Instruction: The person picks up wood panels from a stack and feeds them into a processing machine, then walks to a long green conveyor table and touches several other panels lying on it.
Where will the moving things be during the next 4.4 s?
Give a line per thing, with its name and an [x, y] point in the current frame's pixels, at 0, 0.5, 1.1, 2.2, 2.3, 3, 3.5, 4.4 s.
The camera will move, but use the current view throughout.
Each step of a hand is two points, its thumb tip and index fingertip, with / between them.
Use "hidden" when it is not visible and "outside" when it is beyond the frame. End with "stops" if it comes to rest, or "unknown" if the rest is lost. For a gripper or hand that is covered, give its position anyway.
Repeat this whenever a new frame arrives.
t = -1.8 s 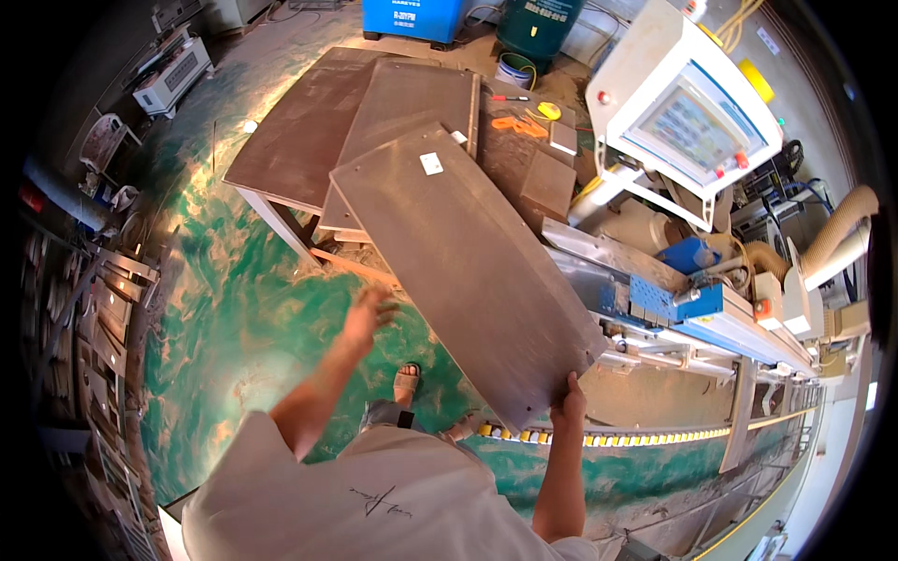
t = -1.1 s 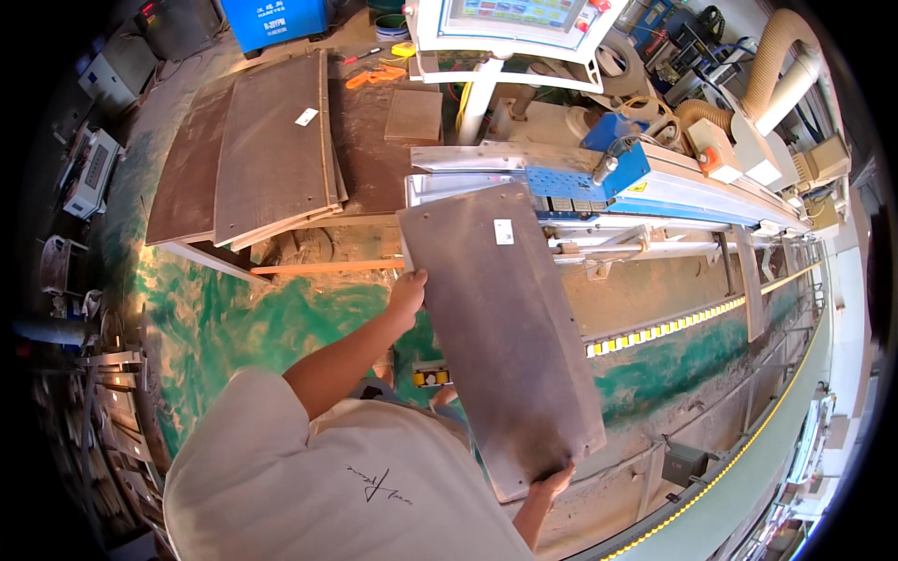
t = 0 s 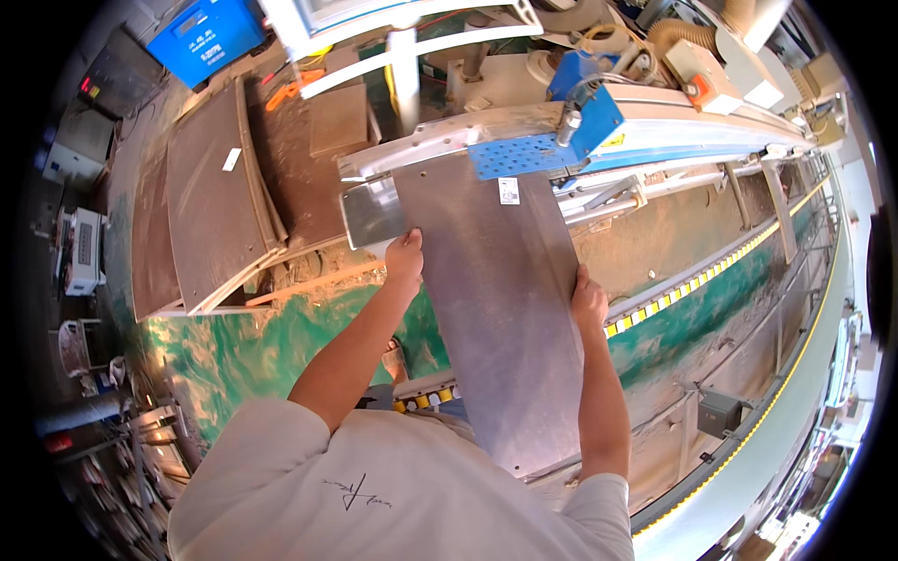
brown wood panel with white label: [498, 309] [550, 294] [631, 271] [794, 221] stops
brown wood panel with edge groove: [213, 196] [213, 196] [213, 196] [203, 209] [205, 206] [313, 281] [447, 368] [480, 316]
left hand: [417, 228]/[422, 233] [474, 208]/[476, 212] [545, 182]/[543, 191] [208, 299]/[202, 293] [211, 300]/[205, 294] [236, 318]/[251, 314] [374, 331]/[381, 324] [420, 242]/[424, 242]
right hand: [584, 265]/[581, 285] [625, 246]/[618, 267] [650, 307]/[654, 302] [293, 242]/[301, 231] [302, 241]/[309, 232] [458, 324]/[457, 314] [581, 434]/[570, 424] [560, 410]/[568, 407]

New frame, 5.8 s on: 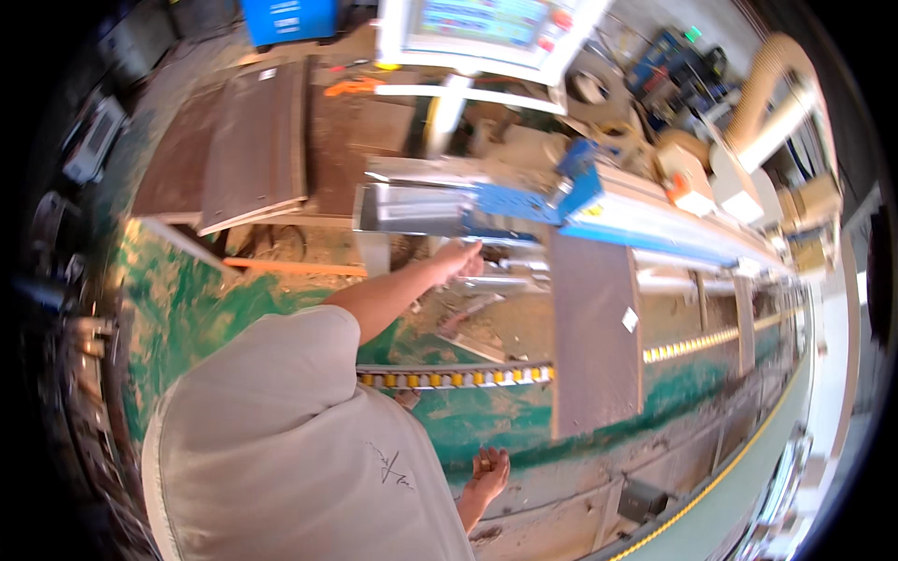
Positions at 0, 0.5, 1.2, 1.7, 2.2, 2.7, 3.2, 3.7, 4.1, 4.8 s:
long grooved brown wood panel: [255, 144] [255, 144] [269, 199] [311, 262] [415, 353] [462, 338] [451, 318] [461, 310] [508, 307] [593, 328]
left hand: [481, 241]/[479, 261] [203, 244]/[201, 241] [235, 308]/[236, 303] [236, 248]/[253, 254] [342, 293]/[349, 296] [387, 235]/[393, 244] [420, 244]/[421, 257] [410, 244]/[411, 257] [437, 245]/[438, 254] [522, 247]/[517, 257]
right hand: [507, 456]/[503, 448] [319, 235]/[337, 210] [323, 290]/[332, 293] [447, 373]/[446, 371] [508, 480]/[499, 474] [493, 472]/[481, 465] [553, 420]/[564, 419] [540, 309]/[534, 329] [565, 309]/[555, 330] [599, 337]/[608, 337]

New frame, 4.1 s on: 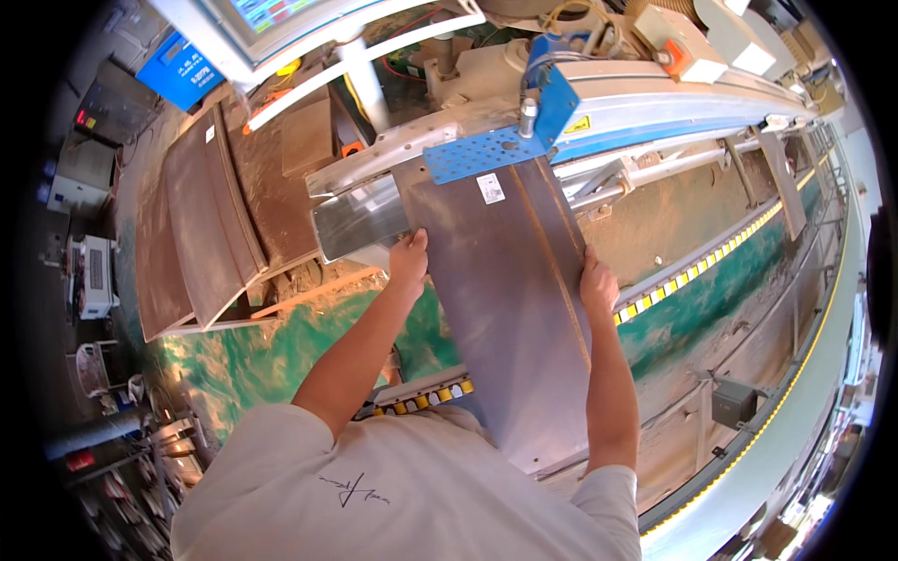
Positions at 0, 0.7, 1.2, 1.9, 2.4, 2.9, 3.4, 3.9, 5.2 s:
long grooved brown wood panel: [508, 295] [625, 282] [642, 297] stops
long grooved brown wood panel: [210, 213] [210, 213] [210, 213] [218, 227] [317, 285] [417, 344] [476, 324] [481, 307] [562, 291]
left hand: [421, 230]/[429, 237] [518, 189]/[518, 201] [399, 262]/[407, 269] [232, 321]/[235, 320] [230, 340]/[253, 330] [317, 340]/[330, 330] [379, 250]/[386, 251] [383, 237]/[387, 245] [488, 199]/[486, 206]
right hand: [591, 247]/[590, 269] [641, 268]/[651, 263] [515, 358]/[520, 346] [294, 342]/[304, 338] [423, 327]/[430, 318] [587, 432]/[579, 422] [558, 449]/[552, 443] [550, 268]/[559, 274] [637, 225]/[635, 241]

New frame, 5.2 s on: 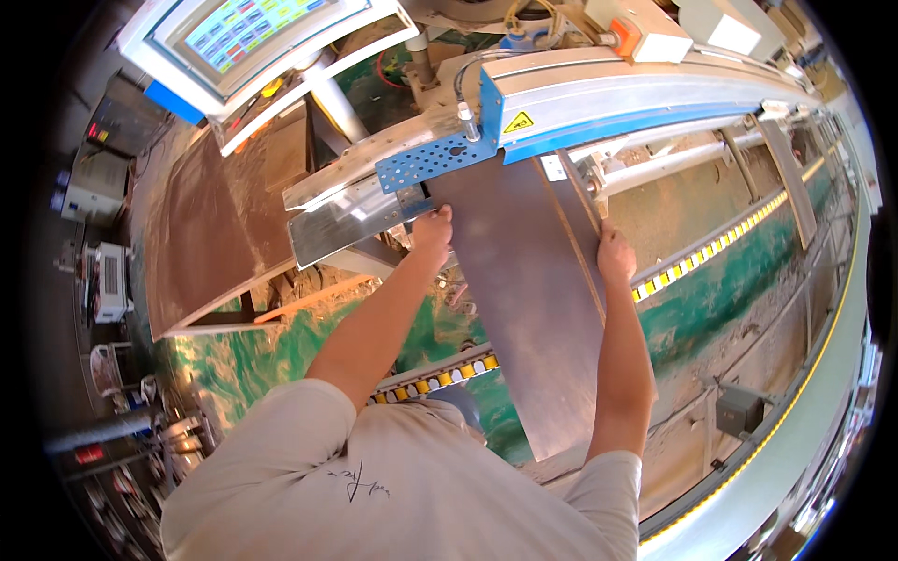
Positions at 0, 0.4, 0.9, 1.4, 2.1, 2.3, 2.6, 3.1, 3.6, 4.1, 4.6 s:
long grooved brown wood panel: [533, 295] [599, 287] [752, 205] stops
left hand: [448, 206]/[448, 213] [494, 179]/[494, 188] [363, 350]/[352, 349] [302, 405]/[290, 389] [340, 380]/[360, 385] [344, 413]/[368, 416] [375, 420]/[376, 422] outside [375, 499]/[374, 492] stops
right hand: [606, 222]/[608, 239] [634, 402]/[638, 399] [498, 462]/[495, 461] [438, 439]/[438, 439] [341, 392]/[355, 383] [381, 430]/[390, 428] [371, 477]/[360, 459] outside [503, 534]/[515, 532] [537, 530]/[548, 527] [530, 522]/[540, 519]

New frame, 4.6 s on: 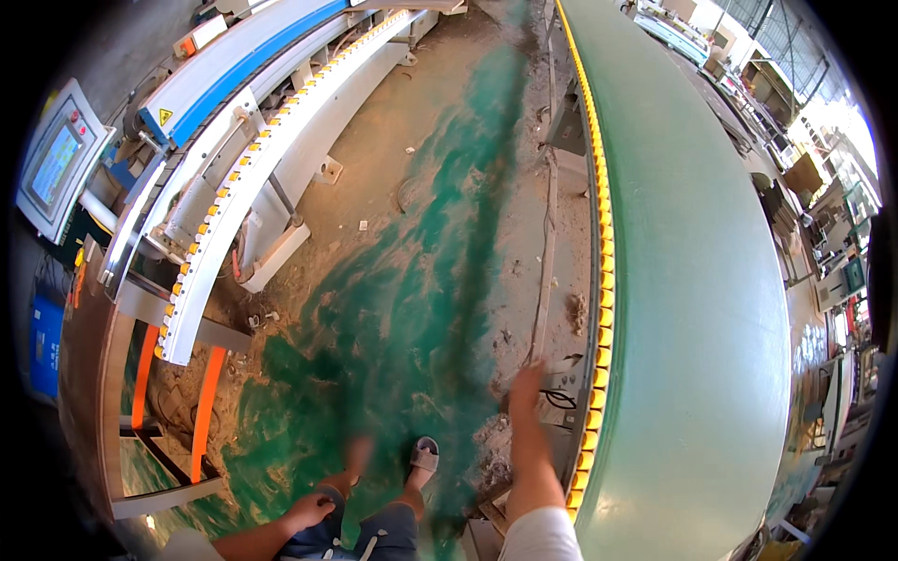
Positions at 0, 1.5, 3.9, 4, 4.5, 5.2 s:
left hand: [334, 503]/[333, 504] outside [648, 38]/[645, 37] [639, 28]/[637, 27] outside outside
right hand: [523, 380]/[529, 369] outside [663, 48]/[662, 49] [653, 34]/[653, 37] [626, 20]/[626, 21] [614, 13]/[614, 13]

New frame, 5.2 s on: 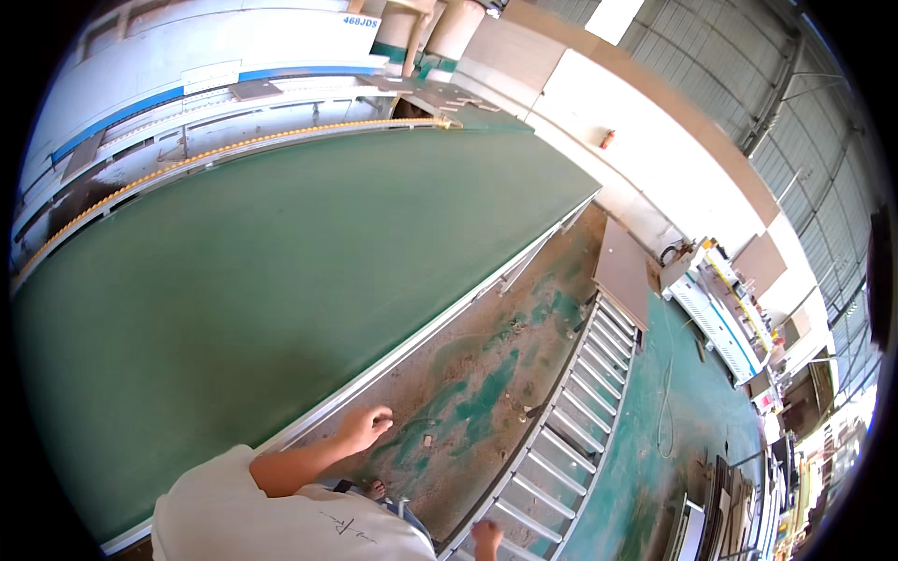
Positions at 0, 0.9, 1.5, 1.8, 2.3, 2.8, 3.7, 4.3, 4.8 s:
short grooved brown wood panel: hidden hidden [478, 114] [478, 114] [478, 114] [478, 114] [478, 114] [478, 137] [483, 138]
short brown wood panel with drilled holes: hidden hidden [512, 115] [512, 115] [512, 115] [512, 115] [512, 115] [521, 129] [519, 136]
left hand: [379, 423]/[372, 415] [490, 238]/[487, 231] [495, 206]/[488, 199] [499, 195]/[491, 189] [493, 192]/[485, 189] [501, 189]/[495, 187] [510, 178]/[505, 175] [476, 150]/[467, 145] [478, 141]/[468, 147]
right hand: [467, 517]/[462, 518] [548, 341]/[544, 342] [563, 247]/[561, 248] [559, 231]/[557, 233] [541, 192]/[538, 193] [538, 189]/[535, 191] [548, 187]/[545, 188] [515, 152]/[513, 152] [518, 146]/[516, 150]

